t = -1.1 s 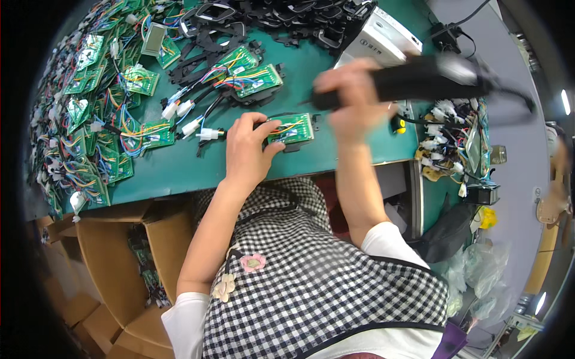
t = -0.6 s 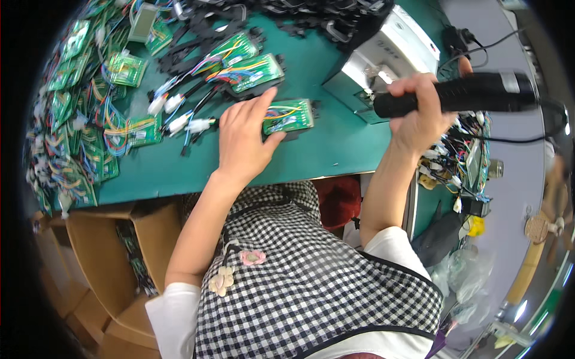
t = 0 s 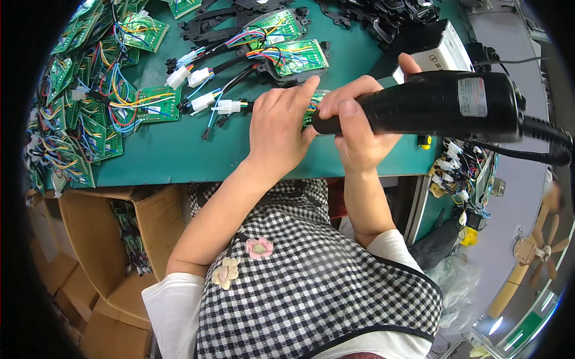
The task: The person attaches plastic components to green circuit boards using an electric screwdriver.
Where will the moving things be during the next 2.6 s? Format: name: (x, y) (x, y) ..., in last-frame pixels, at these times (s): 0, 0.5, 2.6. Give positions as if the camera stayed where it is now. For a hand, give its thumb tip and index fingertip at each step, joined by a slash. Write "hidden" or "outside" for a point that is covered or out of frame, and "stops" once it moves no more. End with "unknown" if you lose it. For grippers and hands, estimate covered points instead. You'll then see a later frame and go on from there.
black electric screwdriver: (424, 106) (424, 104) (427, 131)
green circuit board with wires and black plastic bracket: (316, 107) hidden (283, 79)
left hand: (311, 126)/(316, 79) (306, 123)/(315, 81) (283, 94)/(271, 33)
right hand: (340, 103)/(387, 54) (318, 117)/(364, 56) (407, 122)/(417, 99)

